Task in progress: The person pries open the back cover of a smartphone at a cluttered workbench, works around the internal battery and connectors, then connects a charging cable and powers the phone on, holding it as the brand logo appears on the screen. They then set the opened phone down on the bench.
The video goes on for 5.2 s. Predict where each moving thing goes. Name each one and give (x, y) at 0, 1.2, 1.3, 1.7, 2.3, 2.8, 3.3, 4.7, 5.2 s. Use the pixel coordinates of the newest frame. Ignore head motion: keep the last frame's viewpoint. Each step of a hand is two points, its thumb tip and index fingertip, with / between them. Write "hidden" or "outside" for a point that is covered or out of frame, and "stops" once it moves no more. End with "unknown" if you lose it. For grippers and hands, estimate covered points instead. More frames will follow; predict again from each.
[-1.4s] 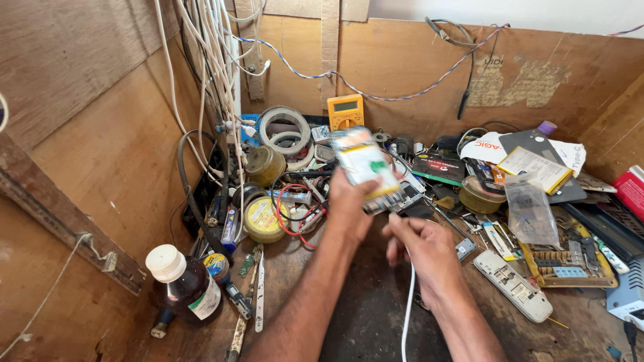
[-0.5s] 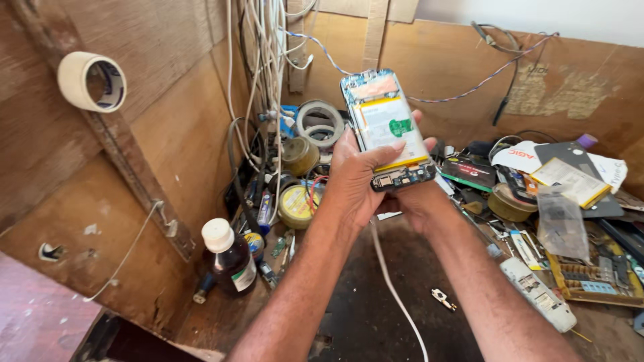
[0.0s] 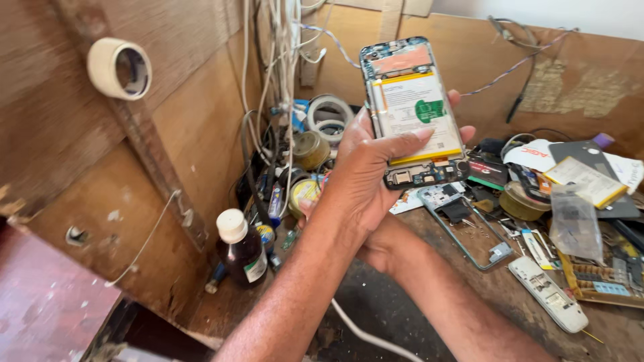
opened smartphone with exposed battery: (413, 113) (368, 140) (368, 140) (385, 156) (407, 190) (370, 165) (360, 163) (341, 146) (340, 146)
white charging cable: (354, 328) (287, 241) stops
white Oxycell card: (408, 201) (408, 201) (408, 201) (408, 201) (408, 201) (408, 201) (406, 199) (400, 185) (409, 180)
left hand: (426, 138)/(429, 83) (378, 155)/(374, 119) (379, 156)/(375, 119) (387, 162)/(398, 136) (388, 176)/(408, 169) (347, 155)/(366, 144) (336, 152)/(356, 139) (313, 141)/(330, 123) (313, 142)/(333, 122)
right hand: (314, 205)/(313, 198) (422, 153)/(412, 157) (445, 170)/(435, 176) (470, 206)/(461, 206) (448, 191)/(441, 193) (447, 202)/(452, 200) (412, 223)/(413, 219) (410, 192)/(406, 185) (424, 174)/(418, 167)

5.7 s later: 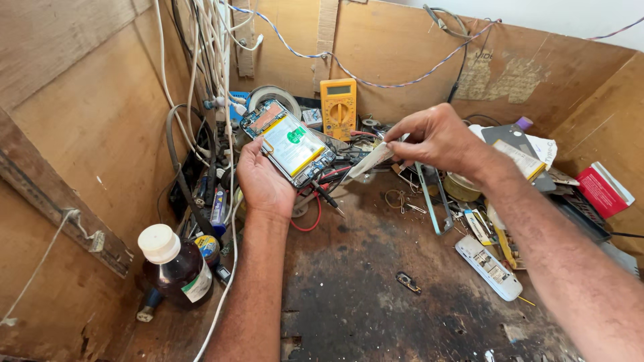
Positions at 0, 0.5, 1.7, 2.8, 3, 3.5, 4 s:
opened smartphone with exposed battery: (288, 143) (289, 143) (308, 143) (354, 203) (352, 196) (372, 212) (365, 217)
white Oxycell card: (372, 159) (388, 159) (441, 224) (399, 269) stops
small black phone component: (408, 283) (408, 283) (408, 283) hidden hidden hidden (446, 273)
left hand: (258, 138)/(280, 117) (259, 137)/(276, 117) (311, 147)/(300, 125) (355, 204)/(356, 183) (352, 198)/(353, 179) (371, 213)/(367, 196) (367, 220)/(360, 205)
right hand: (391, 148)/(384, 145) (410, 155)/(398, 142) (502, 251)/(495, 238) (418, 282)/(425, 278) (405, 290)/(419, 283) (409, 283)/(421, 282) (451, 282)/(462, 280)

